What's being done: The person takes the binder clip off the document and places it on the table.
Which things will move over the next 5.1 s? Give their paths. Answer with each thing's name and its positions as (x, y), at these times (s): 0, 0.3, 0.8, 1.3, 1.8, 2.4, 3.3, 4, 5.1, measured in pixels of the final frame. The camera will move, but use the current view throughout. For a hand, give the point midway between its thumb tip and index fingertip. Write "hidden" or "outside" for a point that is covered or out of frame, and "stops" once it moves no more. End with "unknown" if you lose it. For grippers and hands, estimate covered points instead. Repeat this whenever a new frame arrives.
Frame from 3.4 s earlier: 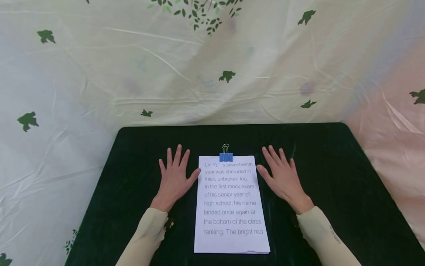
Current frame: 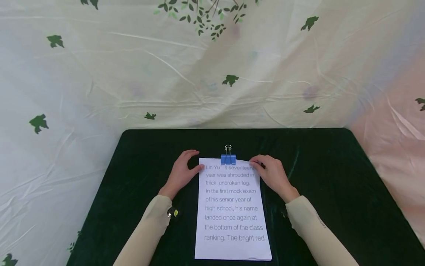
right hand: (251, 163) (254, 163) (256, 164) (256, 164) (256, 163) (247, 149) (232, 151) (233, 151) (234, 148)

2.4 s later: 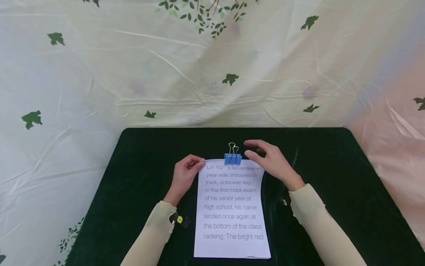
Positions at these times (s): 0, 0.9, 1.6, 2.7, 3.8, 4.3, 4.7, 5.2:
blue binder clip: (232, 158) (233, 158) (233, 159) (232, 153) (271, 158) (281, 165) (281, 167) (278, 171)
right hand: (247, 148) (232, 150) (232, 150) (233, 146) (276, 148) (286, 153) (286, 157) (280, 160)

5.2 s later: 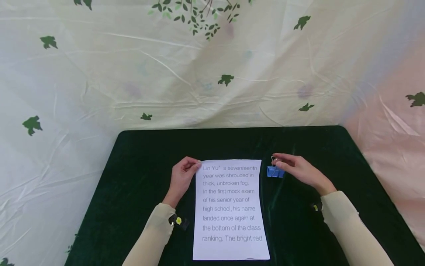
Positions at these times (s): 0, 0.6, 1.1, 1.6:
right hand: (276, 159) (273, 164) (275, 160) (289, 160)

